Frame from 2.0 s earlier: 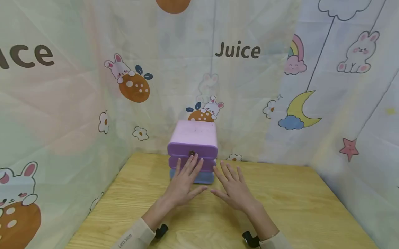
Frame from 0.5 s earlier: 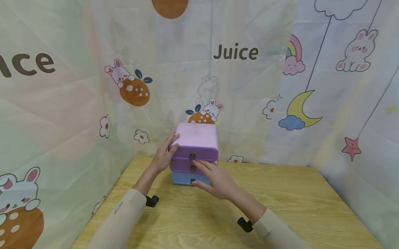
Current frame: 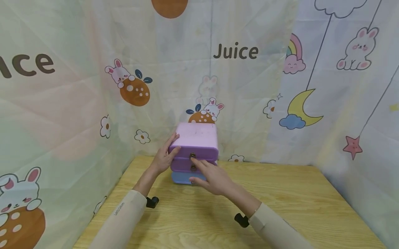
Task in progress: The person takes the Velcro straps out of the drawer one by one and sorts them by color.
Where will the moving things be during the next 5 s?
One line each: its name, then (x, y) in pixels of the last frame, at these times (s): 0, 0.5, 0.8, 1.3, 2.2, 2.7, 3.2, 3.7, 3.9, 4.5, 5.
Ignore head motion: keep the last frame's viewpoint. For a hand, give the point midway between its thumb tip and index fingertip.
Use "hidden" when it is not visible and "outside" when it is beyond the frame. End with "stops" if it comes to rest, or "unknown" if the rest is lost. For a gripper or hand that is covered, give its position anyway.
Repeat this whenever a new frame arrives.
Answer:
purple plastic drawer: (193, 153) (193, 153) (193, 153) (193, 153) (194, 154) (193, 155) (193, 157) (192, 161) stops
right hand: (191, 170) (190, 169) (190, 169) (192, 163) (192, 162) (192, 166) (192, 168) (191, 176) (191, 178) stops

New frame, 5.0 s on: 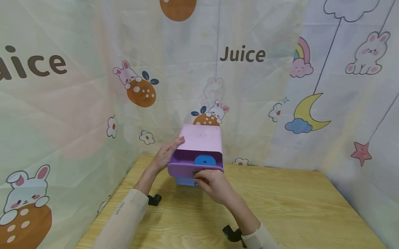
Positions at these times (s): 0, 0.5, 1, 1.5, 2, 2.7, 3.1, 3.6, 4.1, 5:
right hand: (195, 183) (194, 184) (194, 187) (193, 190) (193, 193) (197, 172) (198, 167) (197, 171) (197, 171) (201, 170)

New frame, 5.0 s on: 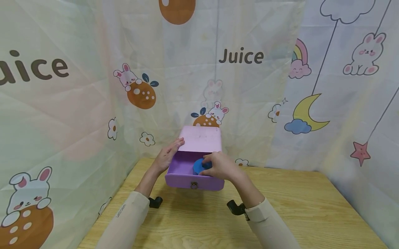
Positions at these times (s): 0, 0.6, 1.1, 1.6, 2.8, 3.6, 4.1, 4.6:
blue Velcro strap roll: (203, 166) (203, 165) (204, 163) (207, 163) (228, 157) (234, 160) (234, 165) (234, 168)
right hand: (201, 171) (202, 170) (202, 167) (205, 166) (227, 159) (233, 161) (233, 166) (234, 170)

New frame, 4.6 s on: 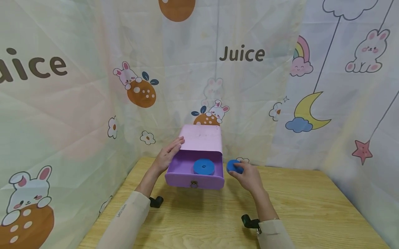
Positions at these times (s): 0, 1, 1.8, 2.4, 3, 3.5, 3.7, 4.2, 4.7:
blue Velcro strap roll: (235, 167) (236, 175) (236, 179) (236, 179) (236, 180) stops
right hand: (234, 169) (236, 176) (236, 180) (235, 180) (236, 177) (235, 165) (234, 161) (231, 155) (222, 159)

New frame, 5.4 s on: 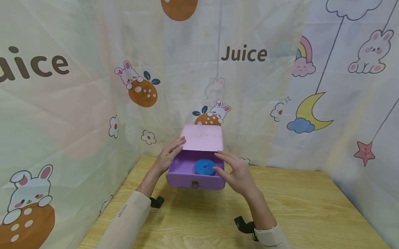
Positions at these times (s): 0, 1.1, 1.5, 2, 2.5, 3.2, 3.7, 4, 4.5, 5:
blue Velcro strap roll: (205, 167) (205, 167) (205, 167) (205, 167) (205, 167) (205, 167) (205, 166) (205, 166) (208, 163) (215, 162)
right hand: (215, 163) (211, 166) (208, 166) (205, 169) (205, 172) (206, 174) (205, 173) (205, 172) (210, 169) (217, 169)

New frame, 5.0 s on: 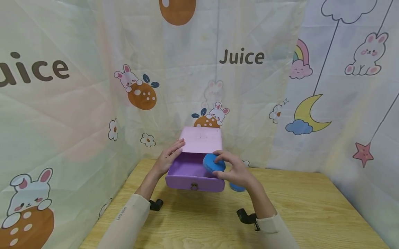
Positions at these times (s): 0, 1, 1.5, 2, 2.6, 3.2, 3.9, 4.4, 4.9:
blue Velcro strap roll: (214, 163) (228, 163) (232, 164) (235, 168) (237, 178) (239, 189) (239, 194) stops
right hand: (216, 170) (229, 169) (233, 170) (235, 175) (238, 185) (241, 197) (242, 201) (241, 201) (236, 183)

